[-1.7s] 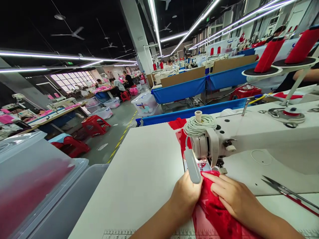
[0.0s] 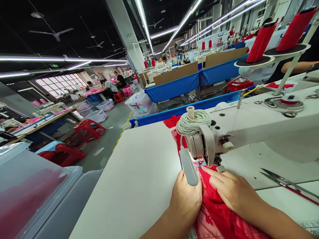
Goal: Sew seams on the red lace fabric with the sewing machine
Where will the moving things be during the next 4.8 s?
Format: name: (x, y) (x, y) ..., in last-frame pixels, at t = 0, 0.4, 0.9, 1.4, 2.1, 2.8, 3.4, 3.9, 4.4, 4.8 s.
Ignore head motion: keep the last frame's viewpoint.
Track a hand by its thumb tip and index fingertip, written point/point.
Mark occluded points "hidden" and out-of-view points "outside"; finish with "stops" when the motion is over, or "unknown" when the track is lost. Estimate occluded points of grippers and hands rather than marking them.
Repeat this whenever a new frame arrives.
red lace fabric: (214, 208) (214, 207) (218, 203) stops
left hand: (195, 179)/(200, 182) (196, 177)/(202, 182) (221, 211)/(209, 188) (225, 235)/(209, 185) (225, 226)/(208, 182) (224, 222)/(207, 184) (227, 230)/(208, 183) (223, 217)/(206, 176) (225, 215)/(208, 184) (232, 230)/(207, 183)
right hand: (221, 183)/(216, 190) (220, 183)/(216, 191) (225, 186)/(208, 182) (227, 185)/(211, 184) (216, 180)/(209, 180) (225, 185)/(208, 187) (225, 184)/(208, 185) (220, 179)/(206, 179) (220, 186)/(208, 185) (221, 184)/(208, 185)

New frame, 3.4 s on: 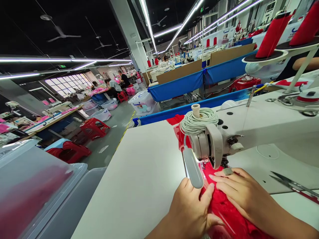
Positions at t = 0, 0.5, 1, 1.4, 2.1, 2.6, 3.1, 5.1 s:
red lace fabric: (222, 207) (223, 205) (223, 206) (223, 206) (224, 204) (232, 211) (230, 217) (236, 190)
left hand: (235, 237)/(213, 185) (230, 223)/(211, 177) (233, 221)/(213, 186) (240, 238)/(212, 185) (234, 219)/(209, 178) (236, 230)/(221, 230) (214, 223)/outside (210, 182)/(205, 185)
right hand: (231, 187)/(213, 187) (226, 182)/(210, 181) (227, 189)/(213, 187) (227, 188)/(213, 187) (224, 180)/(212, 181) (229, 180)/(212, 179) (232, 189)/(221, 196) (230, 175)/(230, 175)

